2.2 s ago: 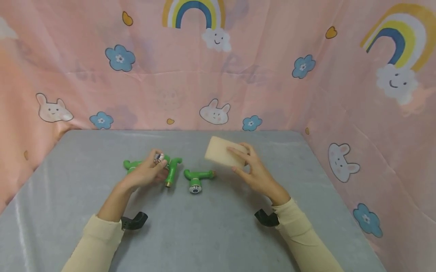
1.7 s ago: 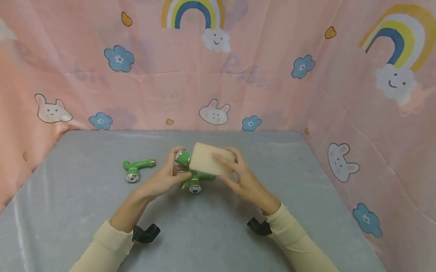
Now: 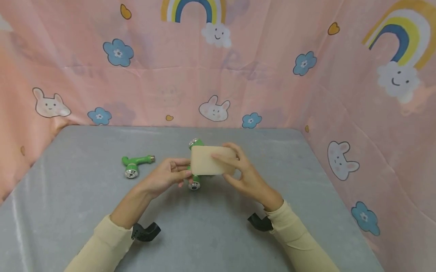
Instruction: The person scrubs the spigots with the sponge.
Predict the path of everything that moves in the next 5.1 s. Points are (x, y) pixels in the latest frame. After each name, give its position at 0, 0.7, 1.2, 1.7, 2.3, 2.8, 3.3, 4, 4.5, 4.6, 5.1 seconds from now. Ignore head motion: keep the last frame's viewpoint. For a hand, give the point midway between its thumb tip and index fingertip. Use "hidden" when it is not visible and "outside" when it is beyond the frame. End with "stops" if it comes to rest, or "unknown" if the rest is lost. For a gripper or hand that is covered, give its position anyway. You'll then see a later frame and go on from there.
cream rectangular sponge: (213, 160) (233, 148) (222, 153) (235, 144) (231, 147) (220, 150) (238, 144) (230, 151) (226, 157) (231, 155) (234, 148)
green spigot with chrome cap: (196, 144) (197, 155) (196, 160) (201, 157) (201, 158) (194, 163) (195, 151) (193, 150) (199, 154) (201, 156) (206, 160)
left hand: (201, 166) (198, 162) (202, 167) (200, 165) (201, 165) (199, 165) (194, 157) (192, 157) (197, 162) stops
right hand: (225, 164) (244, 152) (233, 156) (246, 148) (243, 151) (234, 155) (248, 148) (239, 155) (237, 158) (241, 156) (242, 151)

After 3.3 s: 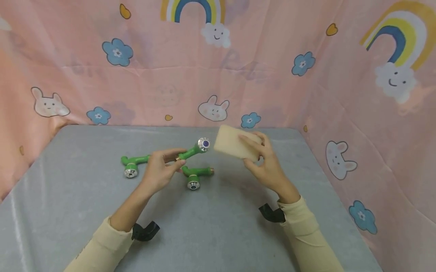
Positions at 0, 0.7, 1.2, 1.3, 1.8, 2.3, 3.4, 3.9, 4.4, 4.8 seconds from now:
cream rectangular sponge: (237, 144) (229, 151) (225, 157) (230, 155) (233, 148) (225, 151) (226, 156) (214, 162) (221, 157) (206, 165)
green spigot with chrome cap: (195, 150) (192, 149) (198, 154) (200, 156) (205, 160) (208, 167) (195, 168) (188, 170) (188, 169) (182, 165)
left hand: (193, 157) (192, 157) (197, 162) (196, 162) (197, 163) (201, 170) (196, 163) (193, 158) (188, 153) (186, 153)
right hand: (247, 148) (238, 154) (236, 158) (240, 156) (241, 151) (237, 153) (234, 161) (225, 166) (232, 158) (219, 167)

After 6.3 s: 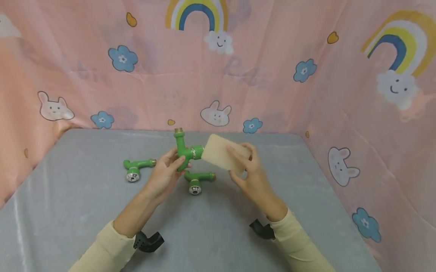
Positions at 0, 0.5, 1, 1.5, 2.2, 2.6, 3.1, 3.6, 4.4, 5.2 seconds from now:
cream rectangular sponge: (225, 154) (214, 162) (226, 154) (239, 148) (214, 165) (230, 160) (231, 156) (243, 150) (238, 152) (224, 160)
green spigot with chrome cap: (185, 153) (189, 174) (192, 166) (192, 161) (187, 168) (195, 165) (194, 164) (191, 162) (194, 166) (192, 158)
left hand: (194, 152) (207, 167) (202, 164) (199, 161) (203, 171) (203, 168) (203, 165) (197, 161) (199, 162) (198, 159)
right hand: (234, 159) (227, 166) (239, 158) (249, 152) (227, 167) (243, 161) (244, 158) (253, 153) (248, 156) (236, 163)

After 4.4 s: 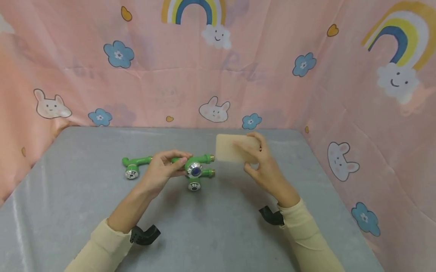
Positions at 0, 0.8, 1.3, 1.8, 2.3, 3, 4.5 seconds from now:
cream rectangular sponge: (237, 149) (222, 156) (228, 151) (220, 156) (234, 147) (227, 150) (228, 147)
green spigot with chrome cap: (193, 163) (191, 155) (188, 154) (188, 154) (182, 150) (184, 153) (189, 156)
left hand: (198, 159) (196, 156) (191, 153) (193, 154) (184, 148) (188, 152) (195, 156)
right hand: (247, 152) (234, 160) (240, 155) (232, 159) (244, 151) (237, 155) (241, 150)

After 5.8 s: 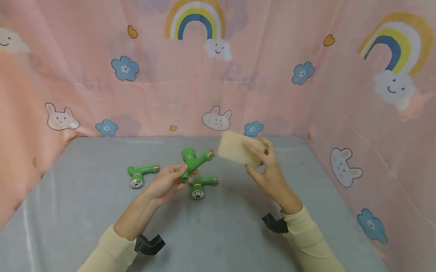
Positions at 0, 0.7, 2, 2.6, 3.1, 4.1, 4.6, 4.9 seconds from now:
cream rectangular sponge: (240, 149) (240, 155) (220, 164) (237, 149) (234, 151) (233, 156) stops
green spigot with chrome cap: (193, 162) (196, 163) (188, 170) (171, 161) (170, 168) (168, 175) (167, 178) (166, 174)
left hand: (200, 167) (198, 165) (199, 170) (183, 162) (180, 168) (175, 174) (174, 174) (162, 161)
right hand: (249, 154) (248, 159) (232, 167) (247, 153) (245, 155) (242, 160) stops

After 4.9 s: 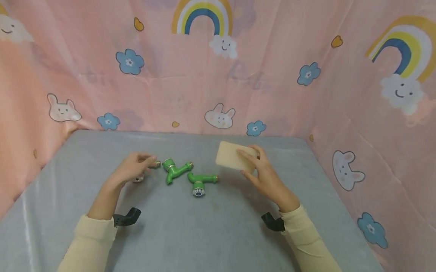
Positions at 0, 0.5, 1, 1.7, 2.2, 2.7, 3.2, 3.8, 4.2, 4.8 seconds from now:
cream rectangular sponge: (236, 156) (236, 157) (236, 158) (237, 155) (224, 160) (216, 162) (223, 163) (227, 156) (235, 155) (235, 159)
green spigot with chrome cap: (139, 175) (139, 175) (142, 168) (141, 148) (175, 154) (192, 163) (196, 162) (191, 158) (192, 159) (199, 160)
left hand: (164, 157) (145, 157) (143, 163) (145, 146) (177, 152) (201, 163) (203, 163) (197, 157) (194, 156) (204, 163)
right hand: (246, 160) (245, 161) (245, 162) (246, 160) (235, 164) (227, 166) (233, 166) (238, 160) (245, 158) (244, 159)

